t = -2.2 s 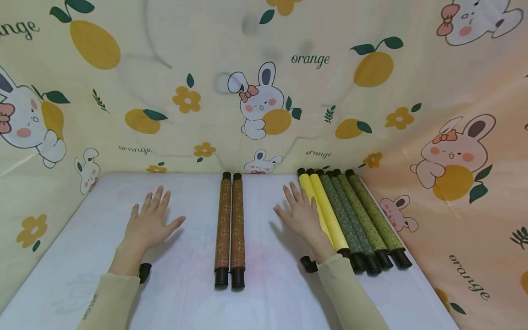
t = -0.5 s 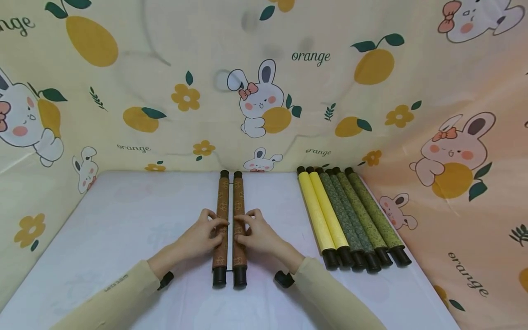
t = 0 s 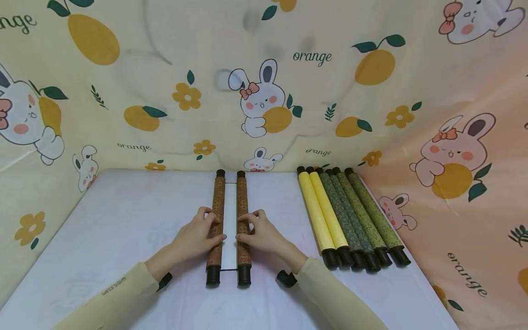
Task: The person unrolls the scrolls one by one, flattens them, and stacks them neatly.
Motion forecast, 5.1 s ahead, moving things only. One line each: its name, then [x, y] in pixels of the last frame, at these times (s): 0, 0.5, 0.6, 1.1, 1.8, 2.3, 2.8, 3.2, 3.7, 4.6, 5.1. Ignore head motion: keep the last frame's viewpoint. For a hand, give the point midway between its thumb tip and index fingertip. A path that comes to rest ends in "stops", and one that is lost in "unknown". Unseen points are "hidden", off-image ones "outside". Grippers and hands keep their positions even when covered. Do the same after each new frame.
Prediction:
brown patterned scroll: [230, 225] [228, 224] [228, 224] [227, 225] [226, 225] [225, 225] [224, 225] [222, 225] [221, 225] stops
left hand: [227, 230] [218, 231] [216, 231] [210, 232] [200, 235] [194, 234] [188, 236] [182, 236] [172, 235] [162, 236] [153, 239]
right hand: [243, 226] [247, 228] [248, 228] [254, 228] [259, 229] [265, 229] [268, 229] [270, 230] [277, 230] [285, 231] [292, 229]

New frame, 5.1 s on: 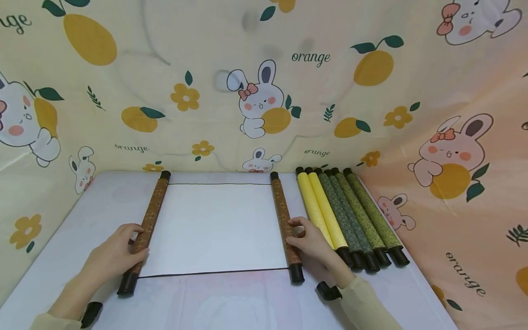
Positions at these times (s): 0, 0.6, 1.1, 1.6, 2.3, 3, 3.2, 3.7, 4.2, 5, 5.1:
brown patterned scroll: [216, 227] [214, 227] [213, 227] [214, 227] [212, 227] [209, 226] [208, 226] [206, 226] [204, 225] [206, 218] [206, 217]
left hand: [151, 242] [143, 240] [134, 243] [130, 242] [132, 246] [124, 245] [124, 245] [122, 246] [118, 244] [123, 234] [124, 233]
right hand: [292, 230] [291, 232] [294, 232] [295, 230] [297, 230] [295, 228] [294, 229] [293, 231] [293, 228] [296, 220] [296, 219]

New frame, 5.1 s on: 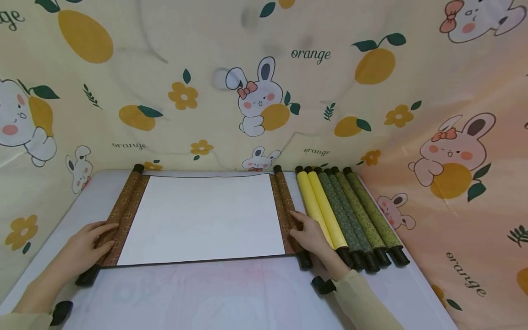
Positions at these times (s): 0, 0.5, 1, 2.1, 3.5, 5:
yellow scroll: [320, 211] [320, 211] [320, 211] [320, 211] [319, 210] [307, 203]
left hand: [122, 233] [126, 235] [126, 237] [251, 186] [322, 212] [308, 207]
right hand: [296, 219] [295, 219] [295, 220] [332, 208] [332, 215] [323, 208]

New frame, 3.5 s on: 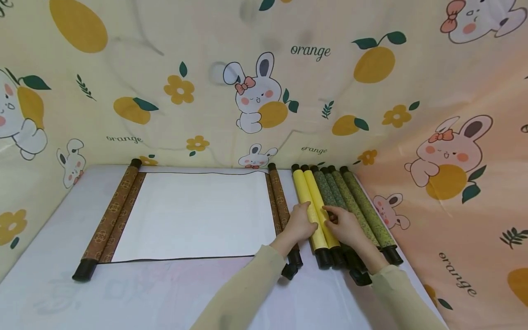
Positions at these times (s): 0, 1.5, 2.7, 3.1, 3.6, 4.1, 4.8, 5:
yellow scroll: [315, 209] [304, 202] [226, 205] [226, 206] [225, 205] [230, 206] stops
left hand: [318, 211] [305, 206] [228, 217] [230, 218] [225, 216] stops
right hand: [329, 214] [320, 207] [242, 218] [239, 220] [246, 217] [250, 220] [249, 216] [251, 215]

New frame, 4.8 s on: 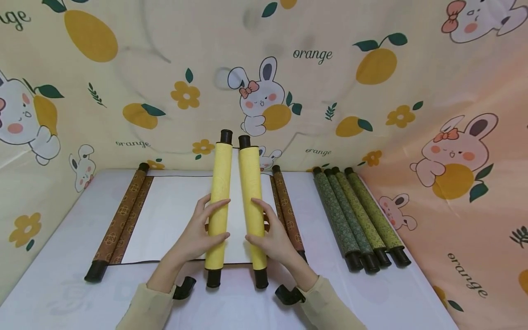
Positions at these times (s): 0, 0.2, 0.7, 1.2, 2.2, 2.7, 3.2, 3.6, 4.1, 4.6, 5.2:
left hand: [233, 218] [231, 216] [225, 215] [230, 216] [221, 215] [225, 217] [214, 211] [205, 211] [199, 211] [201, 208] [192, 206]
right hand: [255, 217] [256, 216] [260, 216] [258, 216] [274, 215] [275, 213] [279, 211] [284, 210] [291, 209] stops

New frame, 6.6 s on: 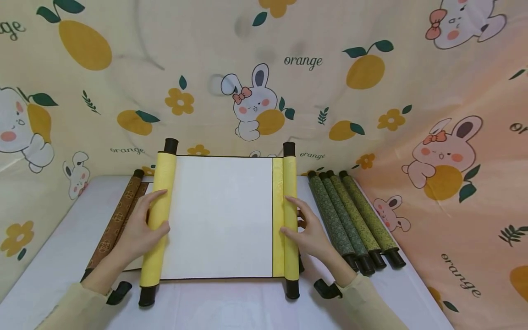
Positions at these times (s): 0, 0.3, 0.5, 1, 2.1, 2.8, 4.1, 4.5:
yellow scroll: [225, 216] [224, 216] [223, 217] [223, 219] [220, 223] [216, 222] [212, 222] [208, 222]
left hand: [173, 207] [168, 207] [165, 208] [172, 211] [165, 213] [150, 212] [141, 211] [131, 204]
right hand: [289, 212] [291, 212] [292, 213] [292, 213] [296, 216] [297, 215] stops

